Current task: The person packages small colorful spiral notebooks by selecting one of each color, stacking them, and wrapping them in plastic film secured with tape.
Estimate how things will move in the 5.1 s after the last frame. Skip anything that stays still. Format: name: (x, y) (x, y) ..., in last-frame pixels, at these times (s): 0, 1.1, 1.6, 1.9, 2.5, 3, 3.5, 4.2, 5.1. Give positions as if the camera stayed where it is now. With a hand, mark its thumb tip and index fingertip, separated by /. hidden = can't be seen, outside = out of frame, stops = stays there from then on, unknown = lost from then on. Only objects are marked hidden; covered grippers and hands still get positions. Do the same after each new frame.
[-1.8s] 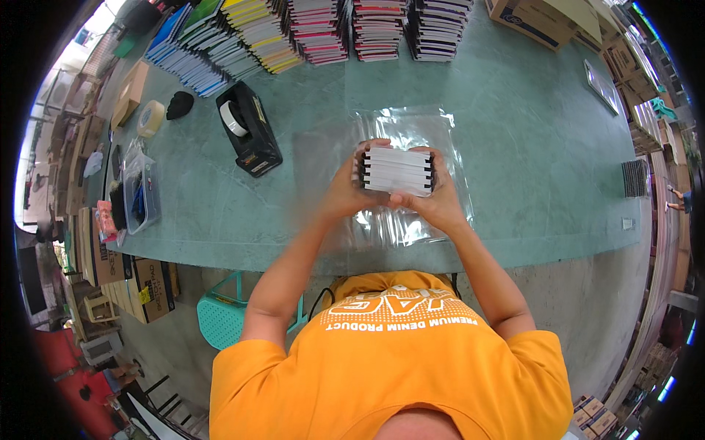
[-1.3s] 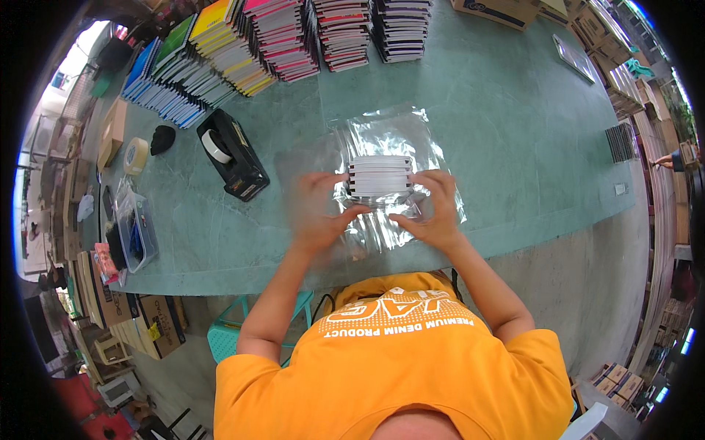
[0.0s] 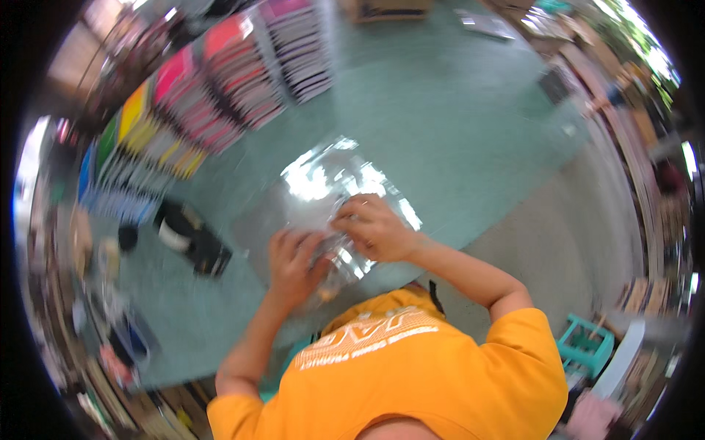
left hand: (325, 256)/(319, 232) (312, 225)/(308, 209) (298, 262)/(293, 222) (310, 225)/(316, 215) (313, 254)/(308, 238) (313, 225)/(303, 203) (319, 264)/(316, 247) (203, 261)/(215, 268) (323, 248)/(327, 266)
right hand: (352, 239)/(333, 226) (332, 222)/(324, 206) (359, 247)/(343, 214) (354, 241)/(330, 231) (341, 243)/(333, 235) (325, 219)/(321, 196) (358, 243)/(330, 238) (350, 236)/(333, 231) (336, 248)/(308, 242)

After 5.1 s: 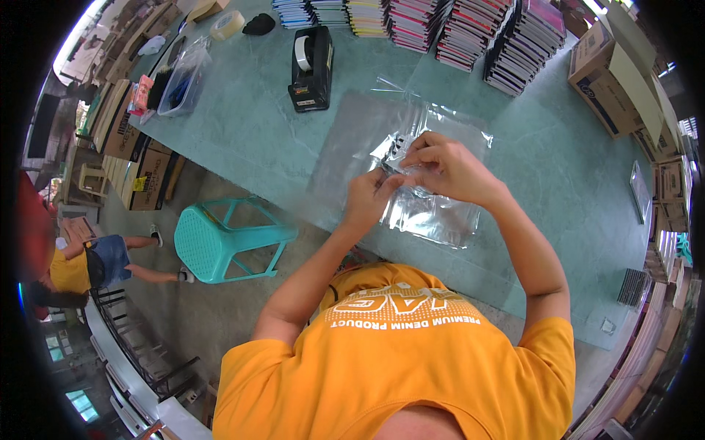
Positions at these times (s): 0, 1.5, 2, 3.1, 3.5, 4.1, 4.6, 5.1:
stack of small notebooks in clear plastic wrap: (410, 164) (406, 150) (405, 142) (404, 150) (404, 151) (410, 159) (401, 156) (400, 150)
left hand: (402, 177)/(386, 193) (389, 112)/(397, 123) (376, 136)/(392, 122) (409, 107)/(429, 82) (375, 180)/(401, 171) (397, 157)/(400, 152) (390, 123)/(406, 112) (365, 169)/(372, 155)
right hand: (415, 186)/(403, 158) (429, 148)/(420, 133) (450, 165)/(443, 150) (429, 186)/(435, 161) (423, 182)/(417, 158) (417, 189)/(409, 166) stops

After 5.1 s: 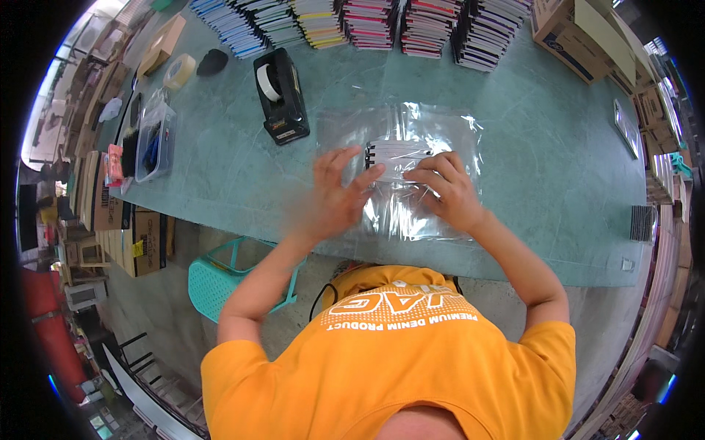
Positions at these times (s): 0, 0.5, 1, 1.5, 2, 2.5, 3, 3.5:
left hand: (367, 191)/(372, 177) (391, 205)/(385, 151) (393, 160)/(391, 142) (387, 186)/(388, 178) (380, 203)/(389, 185) (273, 90)/(275, 105) (332, 165)/(341, 180) (390, 201)/(376, 193)
right hand: (422, 193)/(409, 177) (405, 182)/(414, 175) (405, 170)/(412, 144) (418, 185)/(410, 173) (402, 184)/(387, 159) (409, 196)/(388, 172) (408, 189)/(386, 164) (394, 187)/(390, 135)

